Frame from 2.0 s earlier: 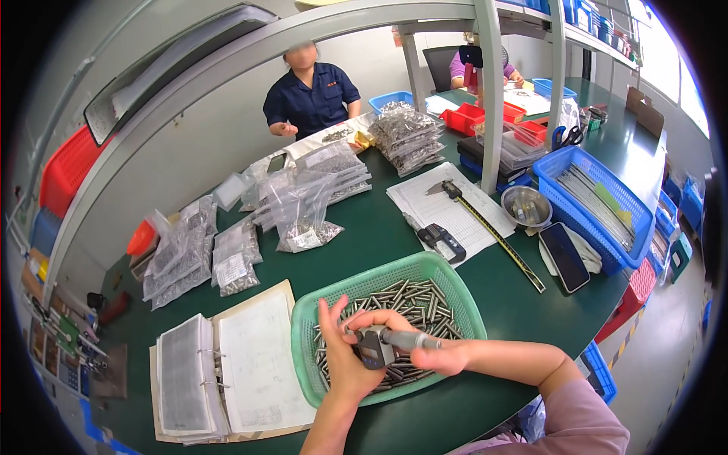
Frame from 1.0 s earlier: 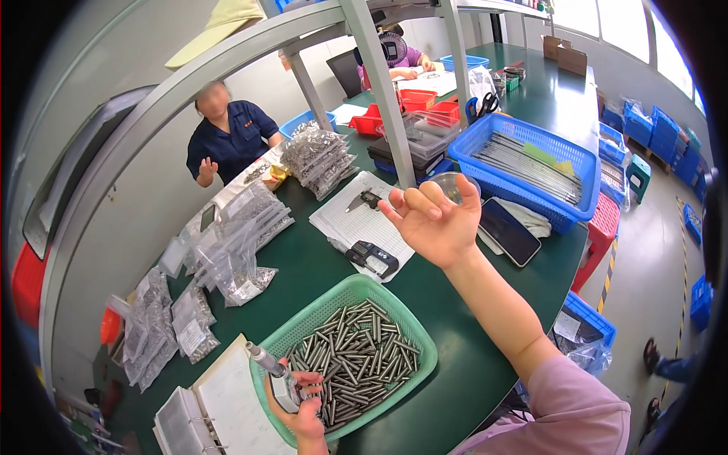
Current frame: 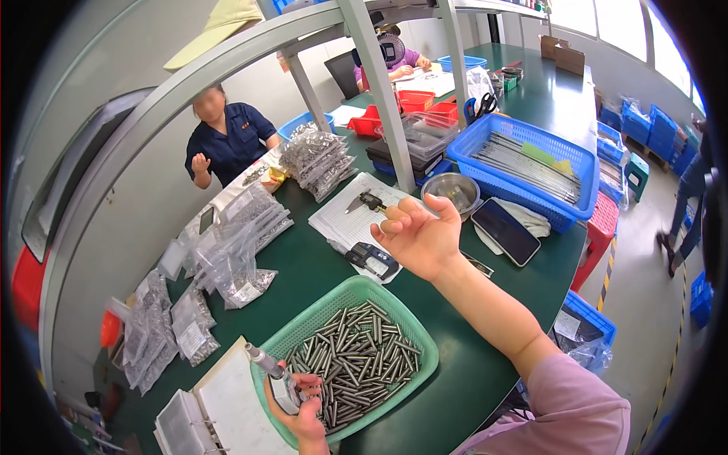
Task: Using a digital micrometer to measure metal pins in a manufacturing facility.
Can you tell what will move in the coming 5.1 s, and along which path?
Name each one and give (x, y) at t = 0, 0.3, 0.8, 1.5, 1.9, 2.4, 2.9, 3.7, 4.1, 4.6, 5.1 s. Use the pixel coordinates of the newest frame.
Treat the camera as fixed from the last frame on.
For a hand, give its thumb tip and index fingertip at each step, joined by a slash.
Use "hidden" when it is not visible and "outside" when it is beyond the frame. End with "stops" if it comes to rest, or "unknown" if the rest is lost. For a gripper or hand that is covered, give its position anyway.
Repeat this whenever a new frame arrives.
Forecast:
grey digital micrometer: (282, 388) (289, 389) (305, 386) (314, 383) (320, 383) (324, 359) (339, 307) (336, 328) (336, 326) (341, 344) (348, 342)
steel pin: hidden hidden hidden hidden hidden hidden hidden (327, 378) (312, 387) (299, 395) (330, 386)
left hand: (313, 401)/(278, 363) (316, 397)/(278, 363) (325, 395)/(292, 365) (329, 391)/(299, 363) (353, 381)/(294, 358) (358, 401)/(286, 346) (338, 381)/(336, 365) (340, 384)/(335, 377) (326, 382)/(322, 380) (310, 386)/(304, 381) (339, 385)/(332, 380)
right hand: (429, 193)/(424, 220) (375, 253)/(362, 284) (334, 360)/(372, 349) (339, 408)/(344, 385) (325, 412)/(316, 369) (330, 381)/(308, 341) (343, 284)/(319, 289) (334, 307)/(312, 308) (335, 306)/(313, 306) (336, 316)/(314, 337) (339, 296)/(326, 342)

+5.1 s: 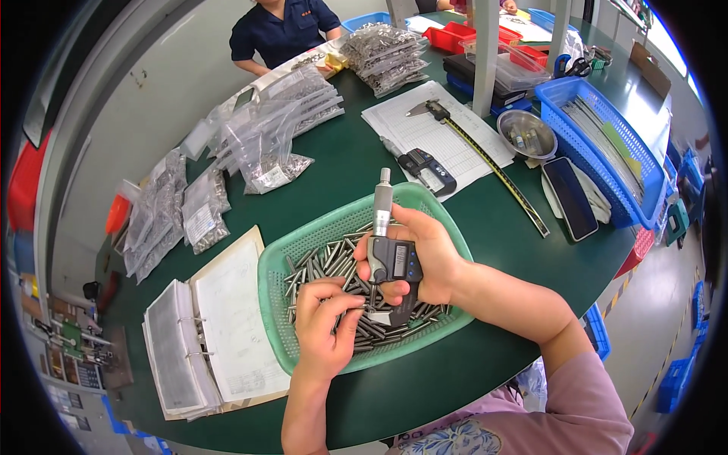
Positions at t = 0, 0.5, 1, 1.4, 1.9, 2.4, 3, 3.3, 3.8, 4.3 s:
left hand: (362, 308)/(357, 300) (370, 314)/(364, 306) (370, 315)/(365, 309) (371, 315)/(366, 309) (353, 323)/(338, 290) (354, 319)/(347, 305) unknown
right hand: (394, 200)/(365, 253) (391, 207)/(362, 259) (388, 202)/(363, 267) (385, 205)/(360, 267) (400, 196)/(364, 264) (394, 199)/(355, 263) (390, 205)/(359, 260) (386, 206)/(359, 266) (390, 204)/(356, 261) (392, 202)/(358, 258)

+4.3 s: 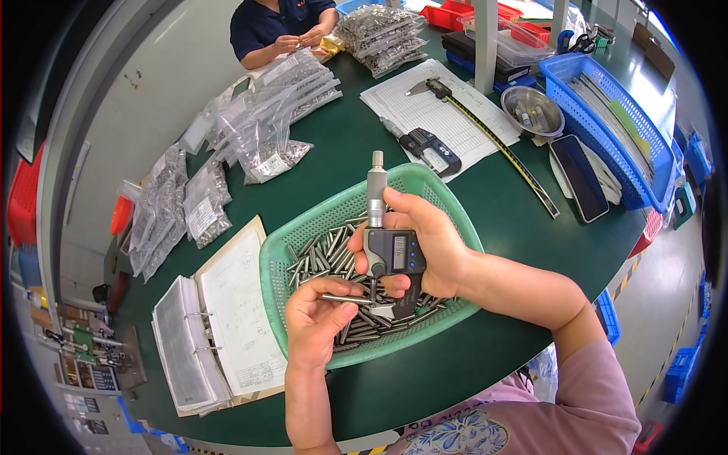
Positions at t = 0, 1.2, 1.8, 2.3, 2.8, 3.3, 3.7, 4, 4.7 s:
grey digital micrometer: (390, 253) (430, 210) (431, 181) (430, 181) (430, 189) (411, 228) (400, 238) (390, 242) (385, 245)
left hand: (353, 307)/(344, 290) (336, 265)/(317, 251) (363, 245)/(354, 242) (365, 247)/(358, 244) (370, 249)/(359, 245) (355, 276)/(348, 272) (357, 288)/(351, 281) (354, 296)/(347, 284) (353, 301)/(347, 288)
right hand: (392, 186)/(358, 246) (428, 157)/(399, 193) (422, 149)/(396, 165) (423, 150)/(397, 166) (419, 156)/(393, 173) (406, 180)/(379, 209) (398, 210)/(373, 225) (382, 218)/(376, 229) (380, 214)/(357, 229)

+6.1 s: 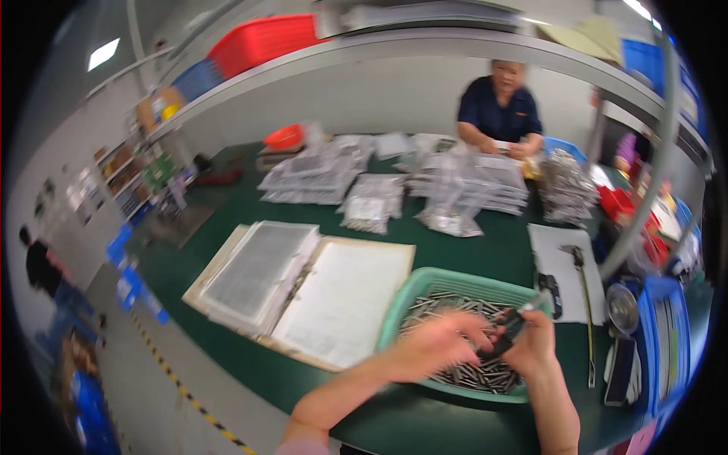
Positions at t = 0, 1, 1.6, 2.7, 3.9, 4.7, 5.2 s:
grey digital micrometer: (510, 330) (479, 327) (509, 315) (578, 293) (507, 321) (509, 329) (505, 334)
steel pin: hidden hidden hidden hidden (462, 319) (465, 339) (465, 350)
left hand: (469, 351)/(482, 333) (456, 340)/(460, 312) (458, 329)/(460, 315) (492, 332)/(495, 327) (466, 323)/(468, 318) (467, 345)/(468, 336) (467, 358)/(467, 347)
right hand: (526, 310)/(512, 311) (489, 306)/(481, 311) (524, 300)/(511, 300) (603, 286)/(585, 270) (525, 302)/(499, 300) (536, 296)/(499, 311) (528, 300)/(496, 318)

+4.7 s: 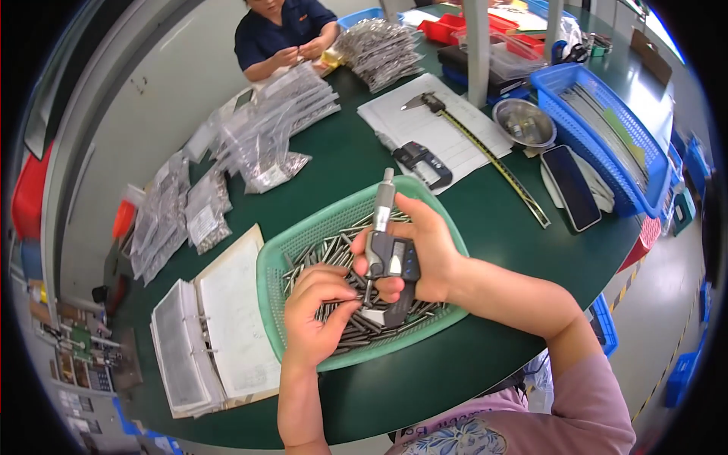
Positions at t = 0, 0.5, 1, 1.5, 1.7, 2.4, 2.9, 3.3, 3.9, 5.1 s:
steel pin: (350, 300) (356, 314) stops
left hand: (359, 302)/(349, 297) (367, 318)/(355, 311) (368, 322)/(358, 315) (359, 317)/(356, 312) stops
right hand: (398, 195)/(360, 249) (392, 207)/(362, 258) (386, 204)/(359, 264) (381, 204)/(356, 266) (380, 204)/(357, 266) (380, 210)/(357, 263) (378, 208)/(358, 263) (387, 203)/(355, 259) stops

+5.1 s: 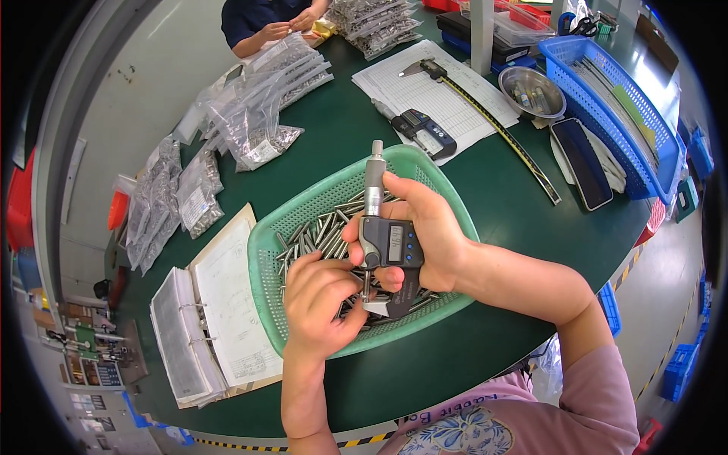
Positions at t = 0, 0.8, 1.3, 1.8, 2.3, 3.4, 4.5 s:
grey digital micrometer: (387, 242) (388, 245) (377, 227) (369, 251) (378, 239) (476, 107) (386, 230)
steel pin: (359, 296) (360, 299) (341, 285) (333, 307) (343, 285) hidden hidden
left hand: (359, 292)/(355, 289) (356, 294)/(359, 289) (343, 282)/(348, 276) (344, 297)/(342, 291) (341, 288)/(342, 280) (387, 245)/(386, 213) (335, 263)/(317, 229)
right hand: (389, 173)/(353, 235) (389, 172)/(354, 237) (371, 157)/(339, 223) (366, 179)/(340, 245) (388, 176)/(346, 225) (516, 77)/(461, 58) (393, 159)/(352, 210)

